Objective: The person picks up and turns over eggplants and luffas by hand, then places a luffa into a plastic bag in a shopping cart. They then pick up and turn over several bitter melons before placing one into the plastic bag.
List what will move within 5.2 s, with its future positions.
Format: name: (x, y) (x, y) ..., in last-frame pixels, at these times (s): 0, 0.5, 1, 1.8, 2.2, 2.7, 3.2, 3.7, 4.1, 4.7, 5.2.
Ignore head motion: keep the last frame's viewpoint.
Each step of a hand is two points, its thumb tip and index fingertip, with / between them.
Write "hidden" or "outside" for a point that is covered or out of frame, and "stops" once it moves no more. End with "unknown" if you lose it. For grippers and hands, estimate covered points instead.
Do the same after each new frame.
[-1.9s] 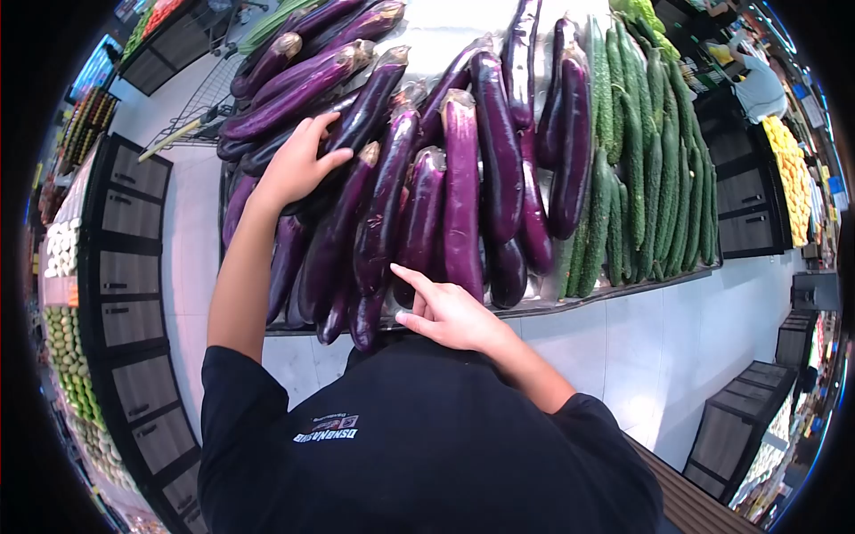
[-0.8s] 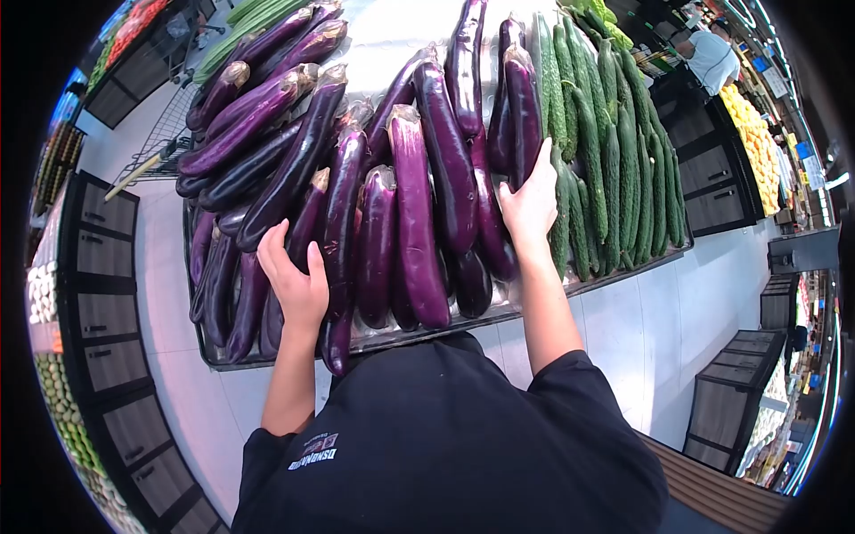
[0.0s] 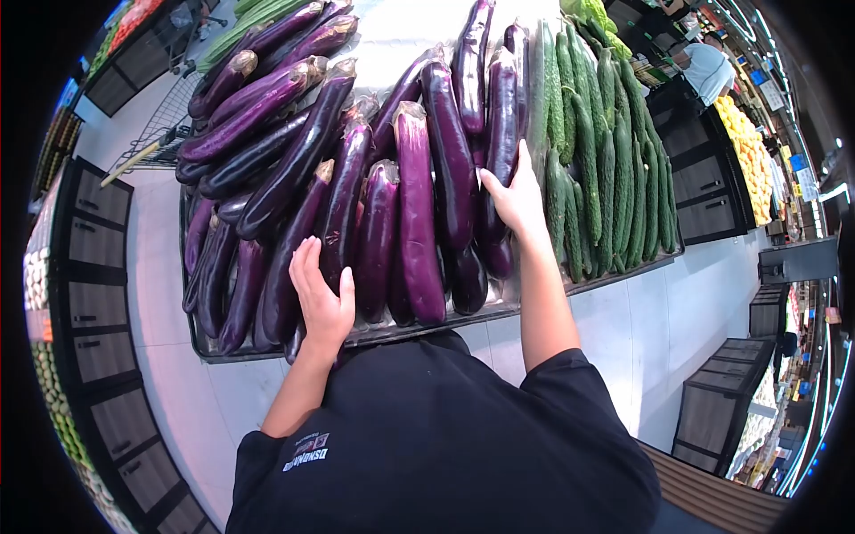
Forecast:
long light purple eggplant: (418, 214) (418, 214) (418, 214) (420, 218) (440, 220) (450, 219) (518, 236) (535, 219) (514, 196) (508, 207) (487, 239)
short purple eggplant: (378, 242) (378, 242) (378, 242) (378, 242) (378, 242) (378, 242) (378, 242) (378, 242) (391, 225) (417, 233) (417, 225)
left hand: (344, 271)/(315, 239) (346, 276)/(323, 243) (345, 274)/(322, 243) (405, 298)/(398, 260) (445, 270)/(409, 224) (460, 259)/(435, 227) (422, 246)/(399, 200) (398, 257)/(384, 217) (399, 260)/(388, 217) (429, 237)/(396, 189) (426, 215)/(399, 173)
right hand: (480, 174)/(527, 142) (507, 218)/(535, 196) (383, 124)/(418, 101) (391, 113)/(430, 102) (416, 133)/(456, 123) (443, 292)/(472, 231) (521, 283)/(492, 239) (548, 268)/(513, 219) (535, 245)/(486, 228) (524, 258)/(483, 251) (486, 288)/(465, 264)

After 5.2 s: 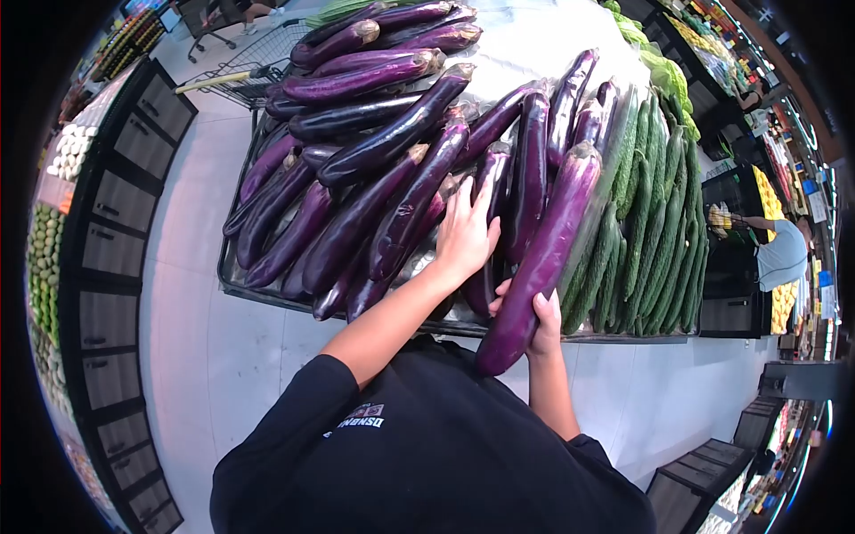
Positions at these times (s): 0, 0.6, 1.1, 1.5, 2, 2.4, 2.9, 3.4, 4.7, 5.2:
long light purple eggplant: (545, 256) (471, 186) (469, 171) (471, 173) (471, 173) (471, 173) (471, 173) (471, 173) (471, 173) hidden
wire shopping cart: (251, 69) (251, 69) (251, 69) (251, 69) (251, 69) (251, 69) (251, 69) (251, 69) (237, 58) (264, 52)
left hand: (496, 221)/(486, 176) (452, 272)/(449, 251) (453, 266)/(449, 242) (430, 297)/(422, 266) (297, 401)/(302, 410) (255, 392)/(260, 394) (204, 380)/(209, 381) (193, 377)/(196, 379) (167, 98)/(169, 96) (194, 76)/(195, 76)
right hand: (537, 295)/(520, 272) (465, 177)/(499, 157) (446, 232)/(502, 202) (419, 305)/(455, 262) (344, 374)/(333, 356) (263, 385)/(257, 370) (229, 370)/(226, 353) (176, 292)/(176, 286) (216, 82)/(222, 73) (245, 65)/(246, 64)

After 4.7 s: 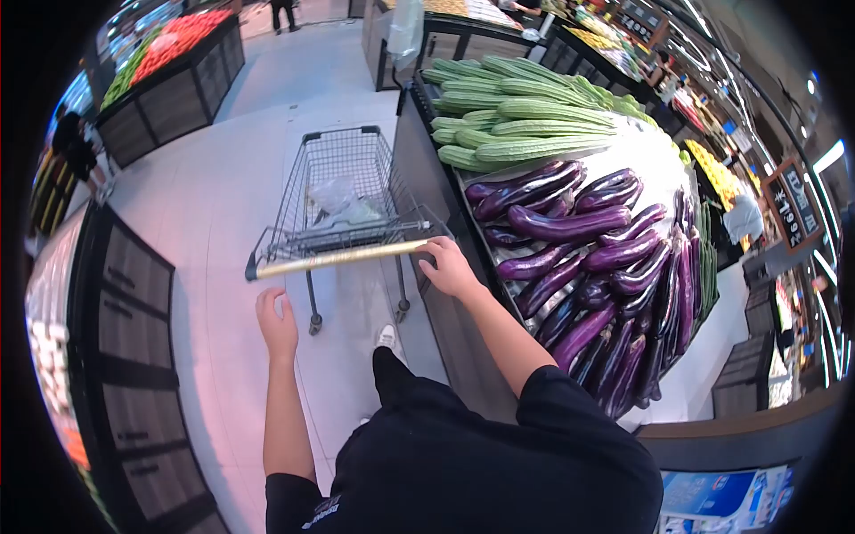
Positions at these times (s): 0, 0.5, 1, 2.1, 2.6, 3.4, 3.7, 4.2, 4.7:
wire shopping cart: (341, 207) (355, 197) (349, 172) (339, 108) (357, 101) (379, 69) stops
thick ridged green luffa: hidden (545, 96) (545, 96) (545, 96) (545, 96) (545, 96) (547, 92) (527, 71) (512, 95)
left hand: (283, 299)/(281, 293) (284, 244)/(282, 244) (371, 210)/(362, 217) (376, 129)/(376, 119) (376, 104)/(373, 102) (530, 95)/(537, 82) (527, 93)/(535, 83) (480, 70)/(496, 65) (470, 85)/(490, 80)
right hand: (421, 266)/(420, 250) (414, 228)/(415, 227) (402, 199)/(406, 200) (381, 125)/(386, 117) (510, 104)/(518, 98) (512, 121)/(521, 120) (496, 106)/(504, 106) (502, 63)/(513, 86) (501, 80)/(516, 95)

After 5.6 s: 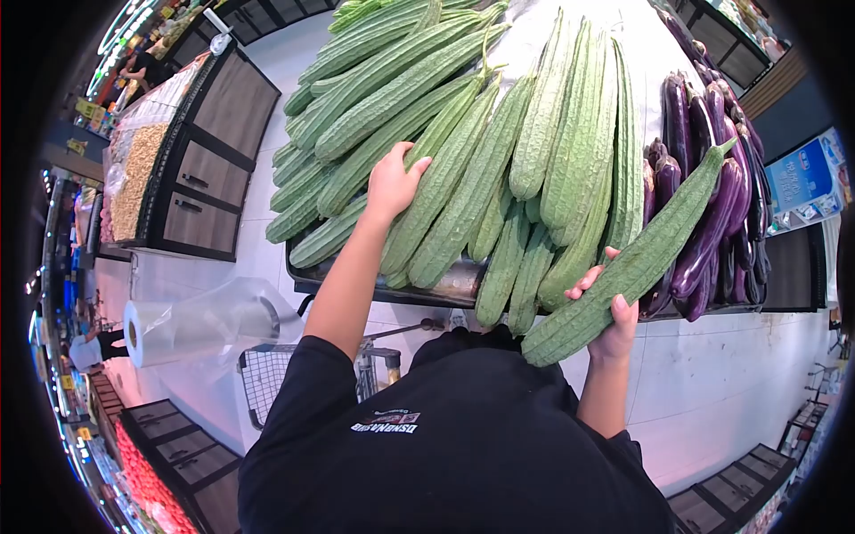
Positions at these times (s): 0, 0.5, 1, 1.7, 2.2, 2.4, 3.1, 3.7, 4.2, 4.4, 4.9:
thick ridged green luffa: (637, 264) (640, 276) (632, 260) (623, 256) (670, 305) (676, 304) (683, 265) (673, 237) (425, 120) (415, 127) (418, 138)
slender ridged green luffa: (432, 140) (351, 134) (396, 139) (550, 190) (643, 156) (633, 151) (634, 154) (608, 160) stops
left hand: (428, 160)/(409, 147) (346, 161)/(346, 146) (386, 165)/(372, 153) (524, 207)/(537, 206) (651, 186)/(628, 146) (641, 181)/(611, 146) (645, 187)/(610, 145) (629, 314)/(623, 233) (402, 193)/(373, 145) (392, 182)/(373, 139) (407, 185)/(381, 147)
right hand: (618, 298)/(607, 247) (627, 302)/(615, 255) (614, 294)/(602, 243) (652, 276)/(622, 199) (691, 320)/(676, 261) (694, 324)/(680, 263) (697, 288)/(671, 229) (671, 255)/(668, 192) (581, 269)/(629, 194) (571, 267)/(611, 203) (553, 259)/(571, 207)

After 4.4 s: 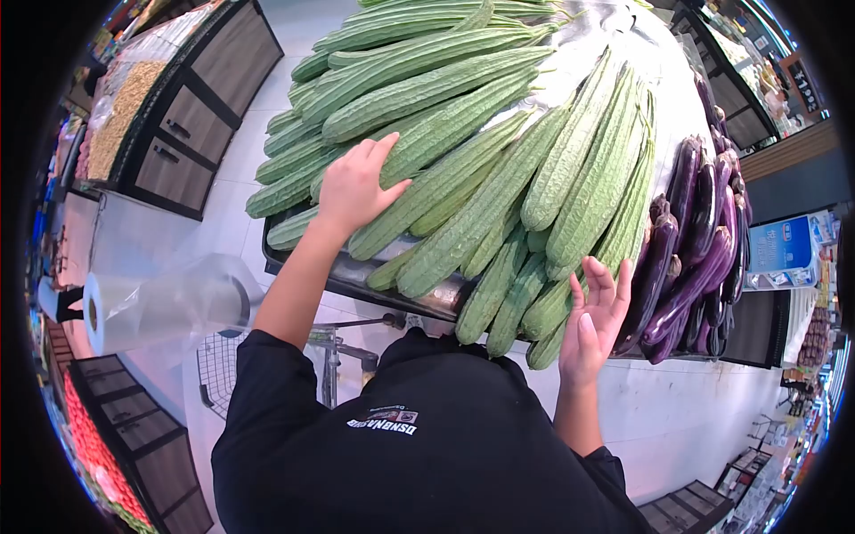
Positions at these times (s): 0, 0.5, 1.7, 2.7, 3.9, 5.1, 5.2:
thick ridged green luffa: (444, 131) (441, 143) (441, 153) stops
long ridged green luffa: (481, 204) (481, 204) (503, 166) (520, 157) (502, 178) stops
broad pale green luffa: (596, 176) (596, 176) (596, 176) (596, 176) (607, 178) (459, 86) (461, 88)
left hand: (405, 183)/(396, 133) (419, 189)/(399, 142) (477, 238)/(479, 186) (517, 223)/(526, 178) (574, 273)/(590, 211) (443, 127)/(455, 67) (444, 126)/(458, 69)
right hand: (583, 317)/(625, 260) (566, 305)/(588, 256) (562, 314)/(575, 278) (570, 315)/(578, 288) (590, 207)/(601, 199) (550, 288)/(584, 252) (553, 291)/(586, 255)

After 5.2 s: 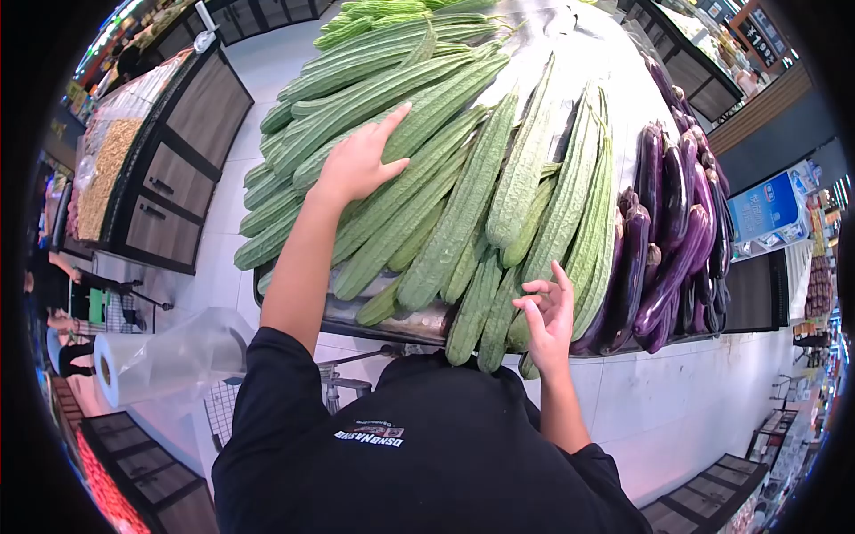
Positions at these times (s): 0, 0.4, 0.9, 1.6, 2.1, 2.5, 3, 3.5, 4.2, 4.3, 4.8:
slender ridged green luffa: (589, 224) (589, 224) (589, 224) (594, 228) (688, 293) (668, 298) (628, 202) (612, 199) (626, 217) stops
broad pale green luffa: (412, 124) (418, 121) (418, 134) (418, 134) (418, 134) (418, 134) (418, 134) (418, 134) (414, 125) (413, 124) (544, 177)
left hand: (401, 163)/(406, 107) (405, 163)/(417, 110) (409, 160)/(398, 113) (424, 174)/(410, 132) (513, 278)/(516, 239) (532, 260)/(536, 218) (489, 291)/(485, 254) (403, 160)/(380, 124) (404, 150)/(376, 131) (403, 147)/(373, 129) (527, 189)/(519, 194)
right hand: (527, 303)/(555, 263) (538, 302)/(556, 267) (559, 260)/(612, 249) (561, 261)/(600, 241) (678, 335)/(672, 287) (647, 332)/(642, 293) (591, 218)/(627, 196) (574, 221)/(612, 196) (585, 239)/(615, 215) (585, 243)/(612, 219) (497, 314)/(495, 281)

